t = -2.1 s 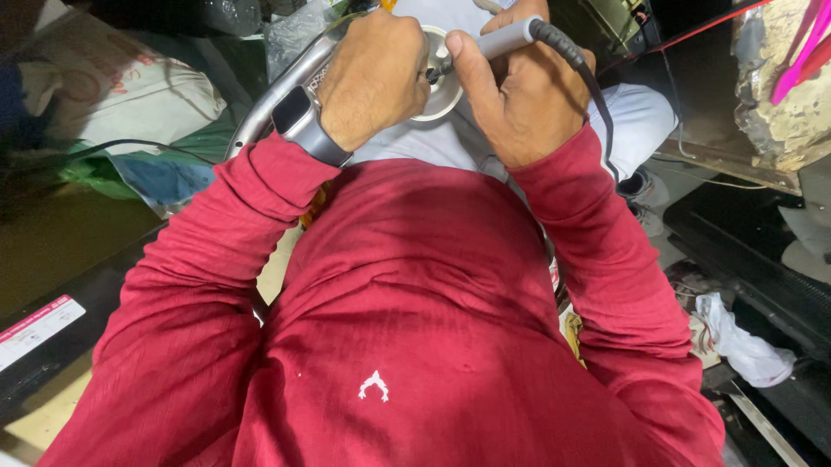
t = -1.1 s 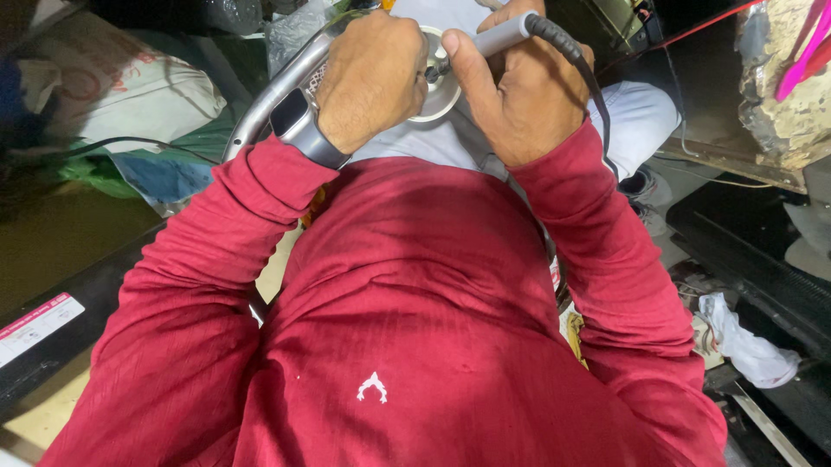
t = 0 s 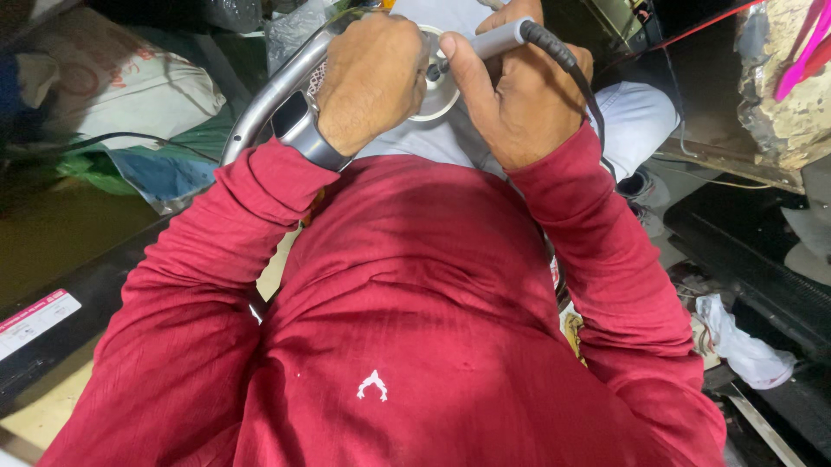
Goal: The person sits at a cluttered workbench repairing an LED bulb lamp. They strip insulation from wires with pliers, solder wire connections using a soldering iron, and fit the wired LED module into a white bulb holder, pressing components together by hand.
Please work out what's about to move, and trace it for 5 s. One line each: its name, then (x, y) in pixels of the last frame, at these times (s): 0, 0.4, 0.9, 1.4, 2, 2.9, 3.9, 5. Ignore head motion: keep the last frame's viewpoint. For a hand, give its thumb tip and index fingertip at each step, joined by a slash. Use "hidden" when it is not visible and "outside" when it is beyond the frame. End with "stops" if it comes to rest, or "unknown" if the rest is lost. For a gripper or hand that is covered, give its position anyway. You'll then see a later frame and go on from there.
grey soldering iron: (488, 44) (491, 45) (558, 78) (543, 71) (534, 71) (502, 61) (501, 59) (548, 119)
right hand: (454, 43)/(484, 45) (455, 44)/(489, 37) (526, 65)/(558, 83) (511, 59)/(546, 73) (506, 62)/(536, 74) (468, 58)/(494, 64) (473, 60)/(494, 66) (528, 114)/(555, 115)

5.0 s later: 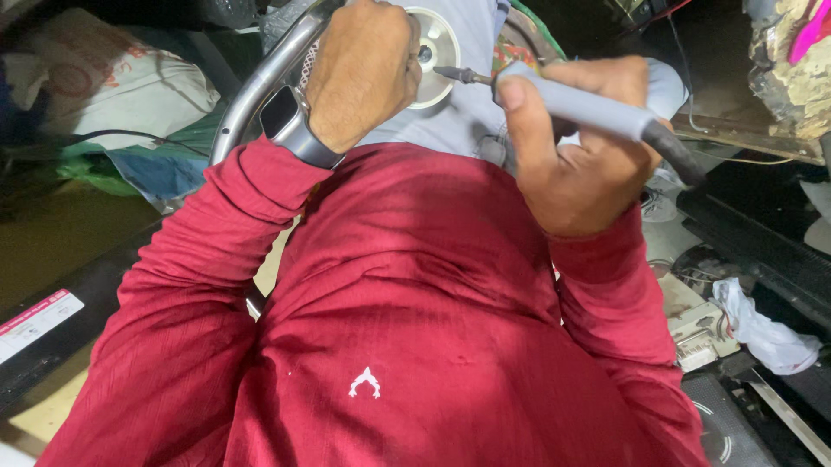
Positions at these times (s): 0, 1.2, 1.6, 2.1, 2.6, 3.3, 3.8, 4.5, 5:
grey soldering iron: (539, 93) outside hidden hidden hidden hidden hidden hidden hidden
white bulb holder: (418, 57) (379, 69) (413, 71) (426, 68) (425, 67) (405, 64) (424, 62) (434, 46) (438, 40)
left hand: (404, 58)/(401, 49) (384, 74)/(381, 58) (407, 66)/(401, 62) (414, 65)/(407, 62) (411, 67)/(404, 65) (403, 61)/(402, 61) (409, 64)/(401, 60) (379, 69)/outside (384, 46)/(377, 21)
right hand: (517, 89)/(547, 89) outside outside outside unknown

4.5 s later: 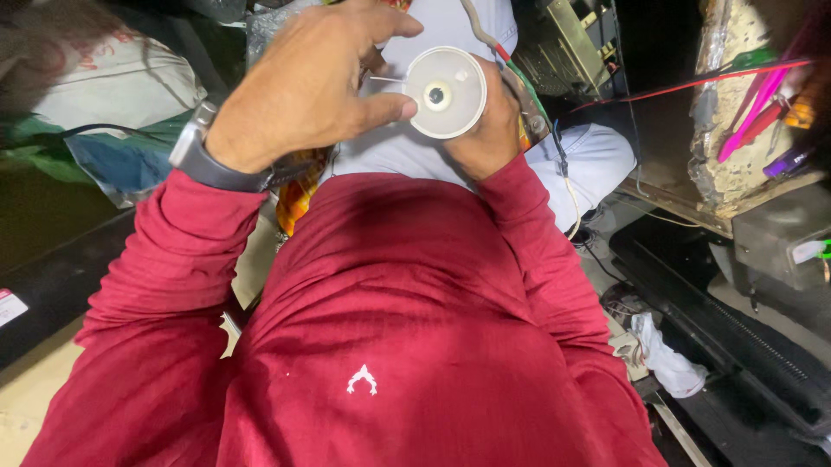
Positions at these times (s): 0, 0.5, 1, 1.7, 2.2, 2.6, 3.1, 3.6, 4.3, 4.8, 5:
white bulb holder: (444, 92) (450, 90) (446, 97) (467, 121) outside hidden hidden hidden hidden hidden hidden
short thin red wire: outside outside outside outside outside outside outside outside (590, 10) (534, 52) (533, 44)
left hand: (402, 111)/(406, 36) (405, 88)/(401, 64) (414, 95)/(401, 86) (469, 84)/(477, 50) outside unknown
right hand: (421, 111)/(454, 56) (426, 107)/(461, 59) (423, 109)/(459, 62) (458, 132)/(484, 62) outside outside outside (698, 47)/(693, 52) (609, 33)/(601, 40) (554, 51)/(558, 54) (554, 55)/(554, 55)

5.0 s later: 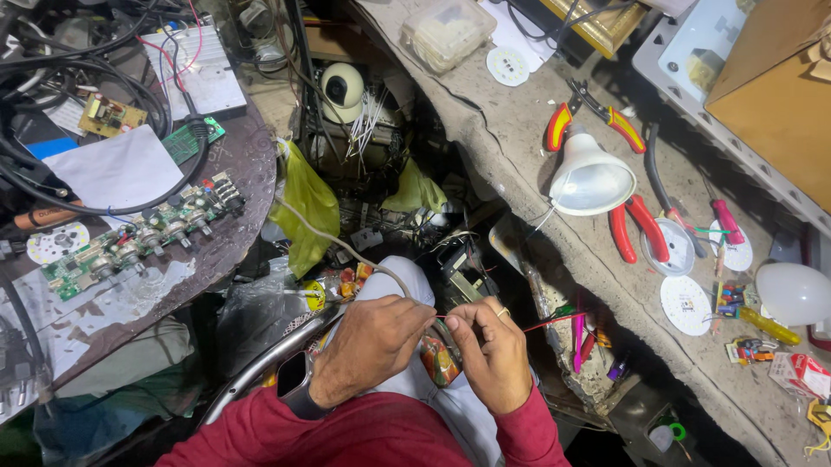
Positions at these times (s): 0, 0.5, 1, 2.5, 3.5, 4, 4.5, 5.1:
white bulb holder: (591, 178) (591, 178) (591, 178) (391, 333) (401, 336) (389, 340) (392, 343) (399, 334)
short thin red wire: (439, 318) (439, 326) hidden (383, 336) hidden hidden (388, 336) hidden
left hand: (428, 327)/(430, 317) (428, 332)/(427, 325) (409, 289)/(412, 280) (373, 342)/(369, 335) (389, 323)/(399, 314) (370, 340)/(375, 329) (370, 351)/(368, 337) (375, 333)/(379, 325)
right hand: (453, 319)/(453, 319) (448, 329)/(443, 333) (549, 300)/(564, 298) (372, 361)/(412, 311) (377, 366)/(417, 310) (369, 378)/(405, 312) (371, 378)/(410, 321) (421, 336)/(415, 310)

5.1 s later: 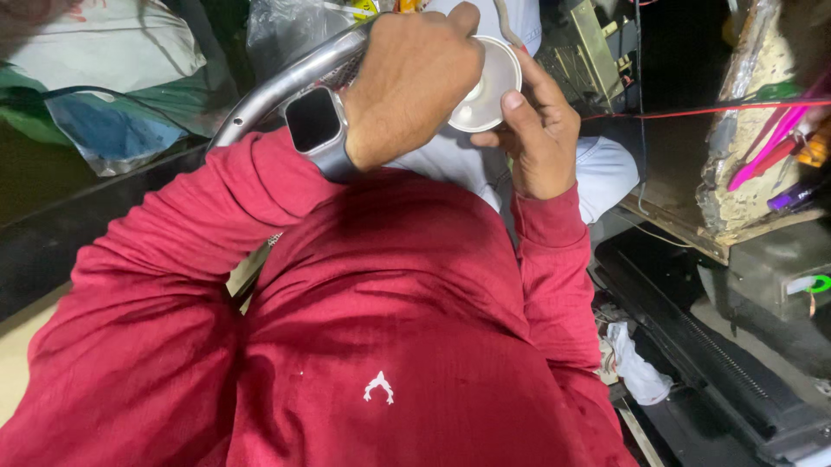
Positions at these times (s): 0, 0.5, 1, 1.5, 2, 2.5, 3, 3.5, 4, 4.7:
grey soldering iron: hidden hidden hidden hidden hidden hidden hidden hidden (821, 415) outside
white bulb holder: (480, 83) (475, 78) (474, 82) (472, 83) (473, 84) (473, 86) (474, 86) (467, 88) (434, 91) (382, 41)
left hand: (442, 77)/(451, 64) (445, 74)/(442, 62) (445, 80)/(441, 62) (440, 79)/(442, 64) (444, 80)/(442, 62) (443, 84)/(443, 62) (444, 85)/(444, 69) (438, 85)/(438, 75) (439, 88)/(422, 84) (407, 62)/(393, 45)
right hand: (513, 93)/(511, 47) (508, 87)/(503, 51) (508, 88)/(503, 55) (503, 94)/(500, 57) (504, 94)/(500, 59) (502, 94)/(498, 60) (510, 100)/(499, 72) (789, 374)/(746, 314) (811, 464)/(802, 424) outside

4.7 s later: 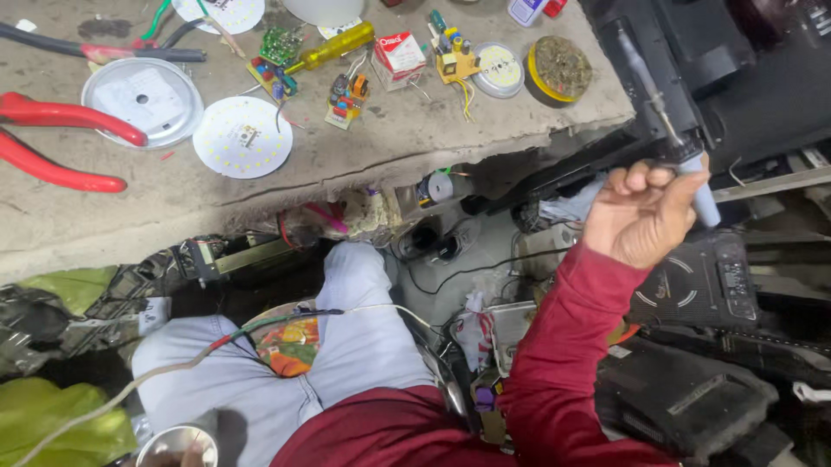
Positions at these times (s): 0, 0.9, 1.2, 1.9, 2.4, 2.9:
grey soldering iron: (683, 150) (583, 108) (580, 107) (583, 105) (581, 100) (476, 133)
white bulb holder: (178, 451) (185, 459) (187, 456) (188, 456) (205, 441) (212, 406)
left hand: (205, 428)/(188, 436) (205, 441)/(183, 451) (202, 445)/(183, 452) (205, 449)/(186, 459) (215, 437)/(198, 444) (200, 424)/(185, 427)
right hand: (709, 185)/(695, 163) (624, 94)/(592, 103) (621, 94)/(591, 101) (621, 87)/(590, 91) (613, 90)/(581, 107) (584, 136)/(553, 121)

